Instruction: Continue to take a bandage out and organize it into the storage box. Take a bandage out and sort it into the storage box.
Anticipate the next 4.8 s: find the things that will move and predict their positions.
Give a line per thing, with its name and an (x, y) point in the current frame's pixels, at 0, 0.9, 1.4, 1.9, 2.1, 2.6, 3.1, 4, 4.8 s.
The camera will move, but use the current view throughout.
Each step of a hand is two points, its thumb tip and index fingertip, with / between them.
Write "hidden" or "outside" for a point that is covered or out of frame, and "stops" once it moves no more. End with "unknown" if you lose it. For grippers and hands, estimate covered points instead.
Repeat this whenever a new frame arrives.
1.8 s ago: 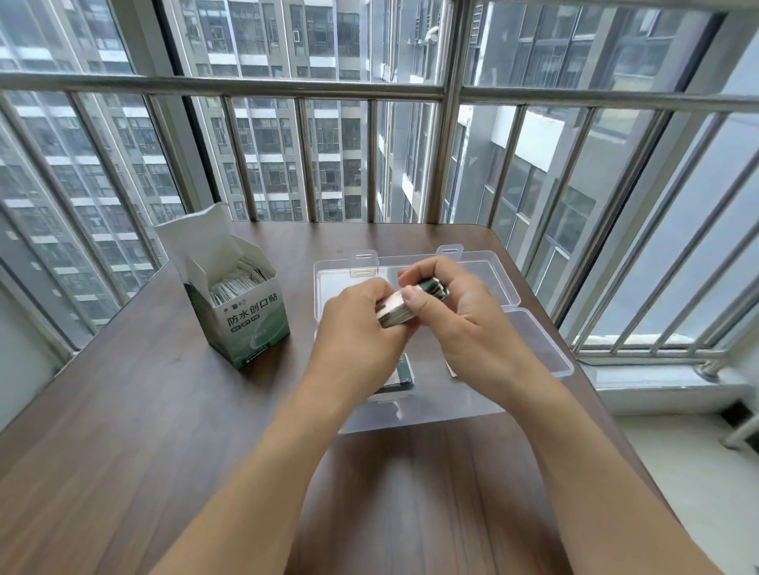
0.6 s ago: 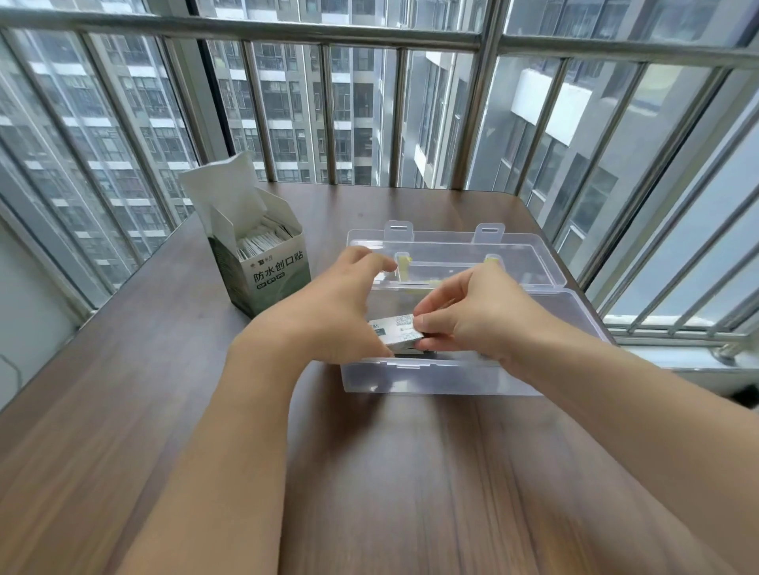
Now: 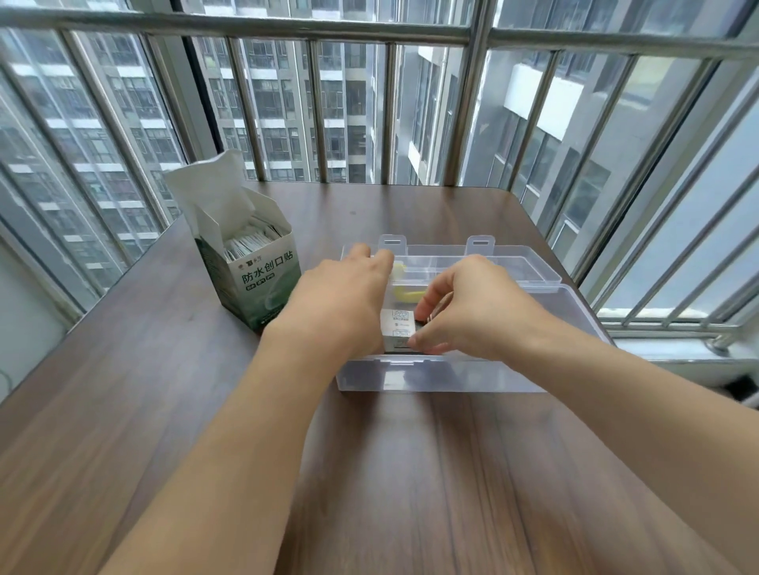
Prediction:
stack of dark green edged bandages: (397, 326) (395, 323) (397, 326) (399, 323) (384, 316) stops
left hand: (367, 326)/(379, 269) (381, 334)/(380, 235) (369, 335)/(379, 264) (381, 344)/(382, 260) (406, 334)/(385, 236) (394, 237)/(378, 226) (262, 169)/(238, 141) (273, 289)/(226, 232) (260, 293)/(230, 228)
right hand: (420, 346)/(424, 332) (461, 315)/(451, 337) (459, 309)/(437, 342) (472, 287)/(451, 313) (476, 274)/(455, 300) (478, 247)/(456, 277) (411, 208)/(399, 232) (268, 201)/(266, 196) (282, 208)/(274, 212)

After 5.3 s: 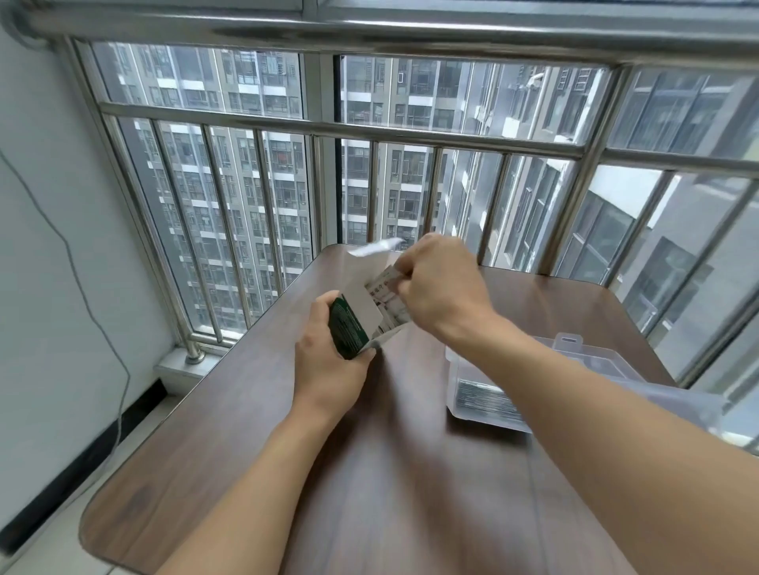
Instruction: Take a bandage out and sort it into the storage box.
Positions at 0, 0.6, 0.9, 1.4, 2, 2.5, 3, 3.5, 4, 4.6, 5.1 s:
clear plastic storage box: (575, 391) (575, 391) (575, 391) (575, 391) (579, 416) stops
bunch of wide wrapped bandages: (388, 294) (408, 253) (419, 230) (490, 281) (552, 326) (544, 359) (532, 356) (540, 345) (523, 330) (518, 319) (514, 321)
bunch of narrow wrapped bandages: hidden hidden hidden hidden hidden hidden (574, 362) (585, 363) (558, 363) (584, 363) (560, 356)
left hand: (377, 346)/(349, 299) (390, 354)/(351, 301) (383, 349)/(344, 298) (565, 266)/(504, 239) (588, 344)/(563, 358) (583, 381)/(572, 384) (559, 341)/(568, 357) (579, 373)/(570, 377) (573, 336)/(555, 346) (578, 355)/(563, 352) (574, 349)/(554, 354)
right hand: (399, 277)/(391, 275) (423, 250)/(428, 253) (438, 232)/(452, 232) (525, 309)/(512, 303) (624, 417)/(662, 461) (573, 326)/(583, 330) (569, 339)/(574, 340) (576, 344)/(573, 345) (554, 388)/(575, 386) (583, 366)/(589, 369) (543, 367)/(552, 358)

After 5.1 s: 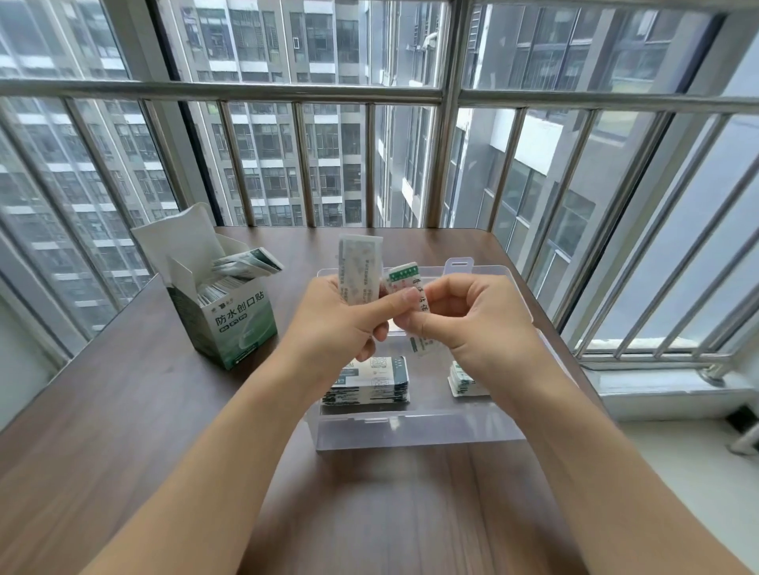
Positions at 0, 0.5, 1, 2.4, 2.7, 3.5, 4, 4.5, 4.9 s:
bunch of wide wrapped bandages: (361, 277) (361, 275) (364, 273) (336, 265) (352, 266) (357, 269) (333, 259) (337, 262) (344, 263)
bunch of narrow wrapped bandages: (412, 305) (431, 296) (422, 300) (405, 296) (414, 297) (402, 293) (396, 284) (392, 284) (401, 286)
left hand: (418, 294)/(409, 303) (406, 289)/(406, 296) (400, 283)/(401, 295) (391, 272)/(384, 289) (398, 275)/(405, 293) (404, 280)/(408, 299) (386, 266)/(388, 275) (394, 277)/(393, 281) (398, 277)/(402, 283)
right hand: (396, 320)/(408, 308) (422, 296)/(423, 296) (411, 304)/(411, 309) (413, 291)/(425, 297) (420, 289)/(434, 306) (400, 306)/(418, 316) (405, 310)/(430, 281) (395, 320)/(417, 299) (401, 302)/(409, 296)

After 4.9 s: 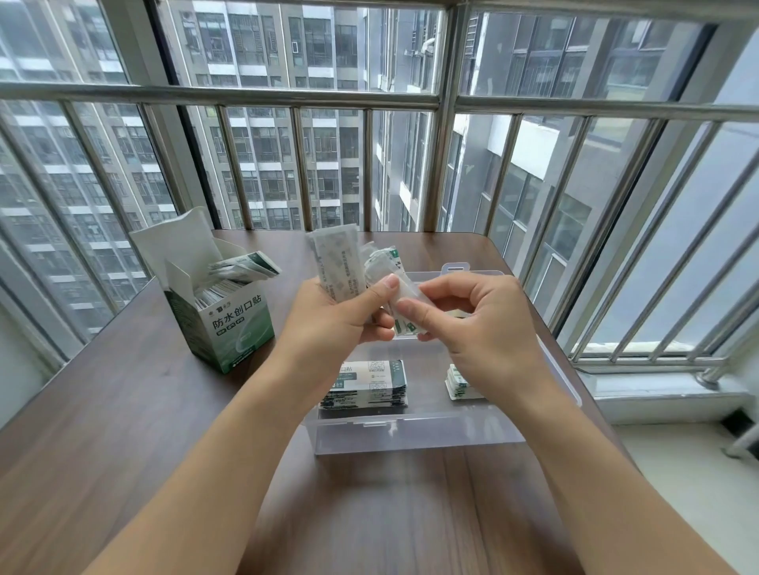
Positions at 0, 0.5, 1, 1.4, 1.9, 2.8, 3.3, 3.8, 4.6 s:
bunch of wide wrapped bandages: (340, 267) (351, 273) (342, 269) (349, 268) (348, 267) (355, 271) (363, 275) (363, 278) (352, 270)
bunch of narrow wrapped bandages: (397, 290) (399, 297) (399, 292) (400, 289) (415, 297) (407, 290) (421, 308) (426, 315) (420, 305)
left hand: (395, 281)/(399, 287) (407, 293)/(403, 299) (396, 288)/(393, 290) (398, 289)/(405, 291) (395, 278)/(402, 293) (403, 289)/(405, 304) (406, 292)/(411, 305) (410, 299)/(411, 313) (405, 286)/(404, 298)
right hand: (397, 306)/(405, 300) (405, 308)/(417, 307) (452, 264)/(457, 272) (400, 300)/(406, 307) (404, 315)/(417, 281) (408, 293)/(435, 311) (408, 315)/(411, 313) (395, 325)/(410, 331) (426, 270)/(413, 289)

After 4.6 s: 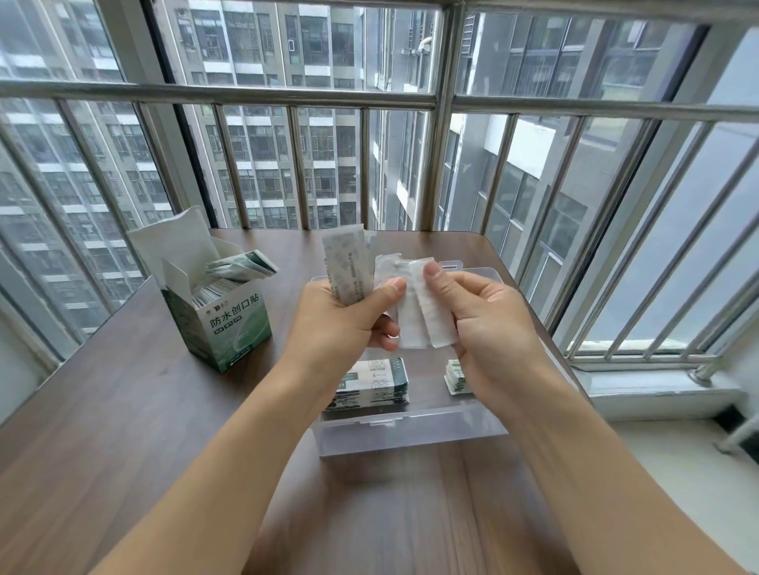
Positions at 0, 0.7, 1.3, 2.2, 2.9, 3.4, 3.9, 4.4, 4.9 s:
bunch of wide wrapped bandages: (349, 269) (358, 266) (359, 286) (402, 296) (405, 302) (406, 302) (386, 306) (392, 308) (404, 304)
bunch of narrow wrapped bandages: (416, 303) (411, 309) (380, 326) (454, 318) (454, 367) (454, 363) (444, 356) stops
left hand: (402, 284)/(400, 296) (409, 296)/(424, 308) (398, 303)/(407, 312) (406, 307)/(420, 340) (416, 321)/(429, 347) (415, 324)/(431, 347) (418, 313)/(410, 334) (431, 327)/(433, 319) (415, 303)/(430, 311)
right hand: (423, 268)/(410, 287) (422, 283)/(392, 266) (382, 352)/(370, 286) (450, 338)/(457, 334) (463, 364)/(432, 360) (471, 354)/(428, 346) (450, 304)/(427, 253) (418, 301)/(415, 279) (431, 296)/(428, 273)

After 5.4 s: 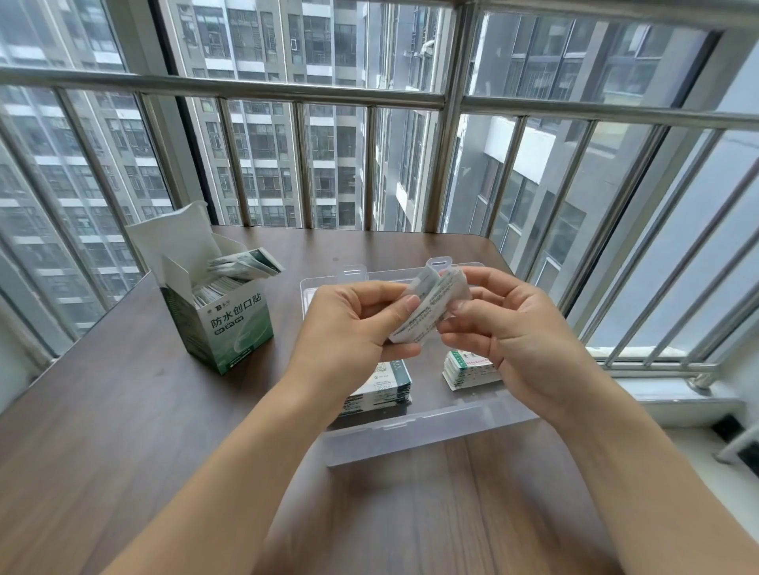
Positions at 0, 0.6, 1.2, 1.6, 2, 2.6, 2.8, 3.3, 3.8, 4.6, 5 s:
bunch of wide wrapped bandages: (427, 303) (418, 302) (414, 324) (404, 328) (395, 337) (363, 363) (367, 362) (377, 385) (377, 387) (373, 388) (367, 391)
left hand: (419, 302)/(429, 295) (391, 327)/(418, 296) (365, 334)/(394, 282) (405, 335)/(404, 304) (397, 357)/(396, 291) (336, 291)/(356, 270) (344, 296)/(355, 271) (392, 401)/(394, 304) (366, 384)/(391, 304) (350, 359)/(388, 300) (352, 362)/(387, 301)
right hand: (449, 308)/(441, 284) (409, 285)/(407, 264) (419, 323)/(416, 315) (412, 319)/(406, 315) (410, 343)/(410, 343) (375, 367)/(378, 373) (365, 362)/(385, 378) (390, 359)/(410, 384) (391, 405)/(409, 395) (396, 376)/(411, 379) (378, 396)/(403, 409)

